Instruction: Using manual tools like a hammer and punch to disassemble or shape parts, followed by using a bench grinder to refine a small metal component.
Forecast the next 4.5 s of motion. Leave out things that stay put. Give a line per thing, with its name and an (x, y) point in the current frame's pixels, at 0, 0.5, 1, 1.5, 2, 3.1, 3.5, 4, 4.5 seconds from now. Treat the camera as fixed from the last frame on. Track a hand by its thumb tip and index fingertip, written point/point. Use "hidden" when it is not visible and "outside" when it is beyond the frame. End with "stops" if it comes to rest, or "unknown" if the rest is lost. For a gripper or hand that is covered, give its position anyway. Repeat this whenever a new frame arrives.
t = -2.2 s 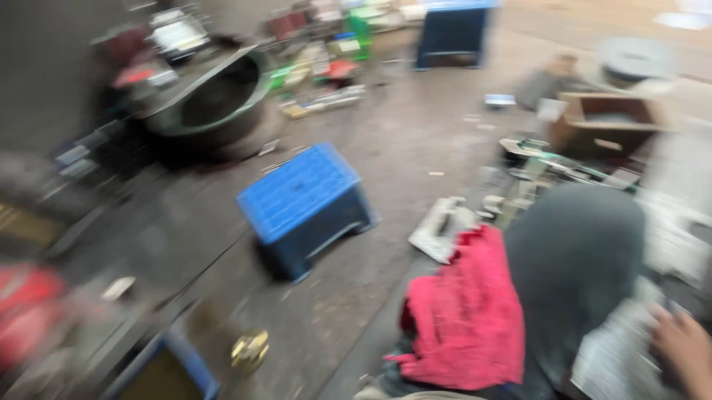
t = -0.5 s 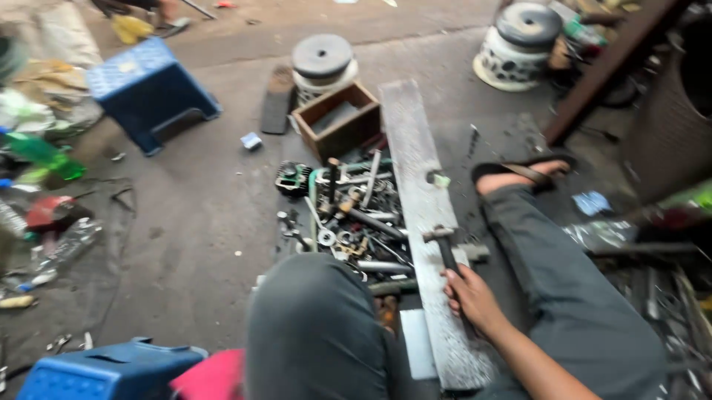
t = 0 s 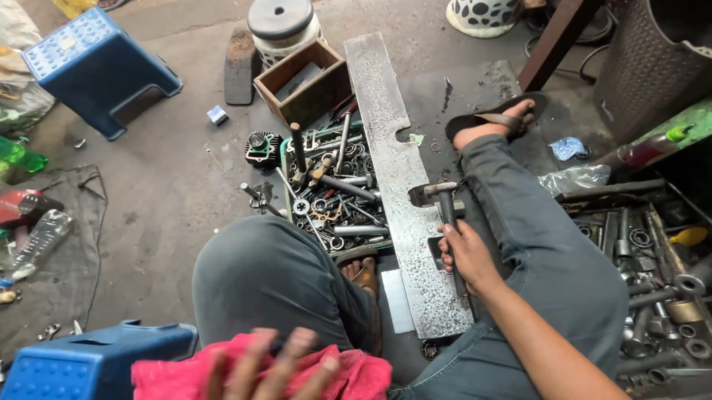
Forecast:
small hammer with dark handle: (449, 222) (442, 223) (432, 216) (424, 228) (426, 227) (427, 193) (425, 199) stops
small shiny metal pin: hidden hidden hidden hidden hidden (395, 180) (398, 187) (402, 192) (399, 199)
right hand: (446, 228)/(439, 233) (442, 232)/(434, 237) (435, 227)/(443, 215) (426, 239)/(431, 226) (427, 238)/(433, 230) (424, 207)/(431, 201) (424, 211)/(432, 202) (425, 211)/(432, 203) (421, 212)/(425, 192)

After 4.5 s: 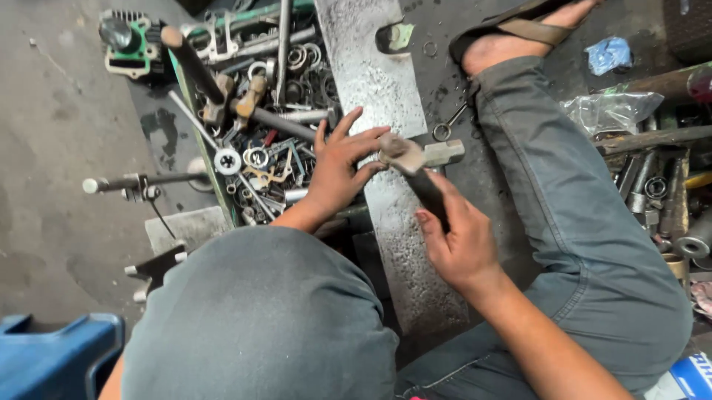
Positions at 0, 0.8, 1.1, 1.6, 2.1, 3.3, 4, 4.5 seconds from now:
left hand: (386, 171)/(391, 150) (388, 173)/(392, 155) (388, 171)/(392, 152) (389, 171)/(395, 152) (392, 172)/(397, 154) (399, 185)/(387, 155) (386, 166)/(383, 149) (393, 167)/(390, 148)
right hand: (418, 211)/(426, 174) (424, 214)/(434, 189) (425, 211)/(436, 186) (425, 210)/(433, 186) (426, 212)/(436, 187) (429, 225)/(441, 199) (415, 215)/(428, 189) (418, 210)/(432, 192)

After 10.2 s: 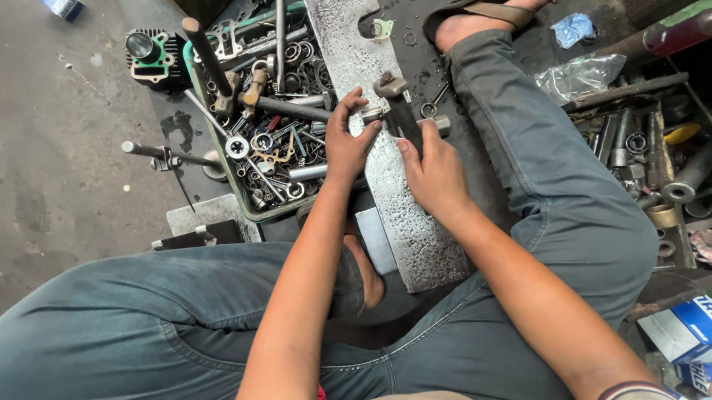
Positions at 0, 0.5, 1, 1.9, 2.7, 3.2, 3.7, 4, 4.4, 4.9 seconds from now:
small hammer with dark handle: (404, 117) (404, 129) (410, 126) (405, 119) (409, 127) (417, 122) (416, 120) (420, 116) (407, 123) (413, 116)
left hand: (378, 125)/(368, 109) (380, 124)/(372, 113) (384, 123)/(371, 105) (386, 125)/(375, 110) (386, 130)/(375, 115) (389, 131)/(377, 114) (387, 126)/(367, 100) (387, 125)/(366, 99) (383, 123)/(365, 95) (382, 126)/(366, 106)
right hand: (401, 141)/(415, 128) (405, 145)/(420, 136) (411, 145)/(426, 142) (405, 143)/(419, 137) (411, 147)/(428, 131) (415, 146)/(432, 141) (414, 145)/(430, 139) (417, 140)/(434, 135) (407, 145)/(425, 138) (413, 138)/(428, 134)

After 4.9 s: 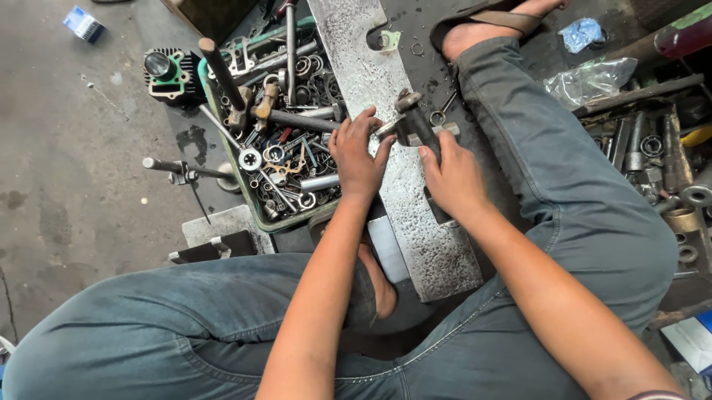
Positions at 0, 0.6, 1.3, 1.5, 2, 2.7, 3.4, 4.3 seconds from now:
small hammer with dark handle: (422, 128) (412, 142) (411, 142) (420, 129) (420, 129) (426, 126) (411, 141) (404, 142)
right hand: (422, 149)/(437, 145) (415, 159)/(431, 153) (412, 159)/(429, 152) (421, 149)/(438, 141) (420, 151)/(435, 147) (423, 147)/(436, 144) (410, 161)/(422, 143) (401, 158)/(412, 132)

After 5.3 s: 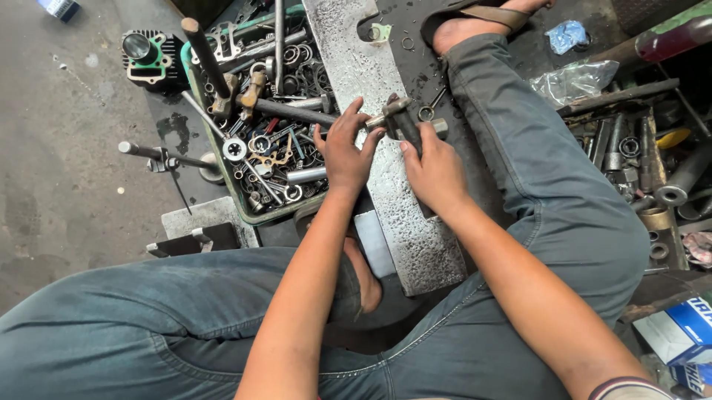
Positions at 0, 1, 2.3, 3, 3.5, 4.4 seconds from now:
small hammer with dark handle: (409, 131) (406, 127) (410, 126) (404, 130) (437, 127) (535, 99)
left hand: (384, 131)/(371, 120) (380, 134)/(367, 114) (375, 124)/(367, 109) (381, 133)/(372, 104) (408, 120)/(402, 96) (431, 96)/(428, 99)
right hand: (404, 144)/(417, 128) (399, 144)/(410, 127) (403, 141)/(416, 122) (400, 141)/(410, 120) (427, 115)/(430, 118) (545, 80)/(538, 71)

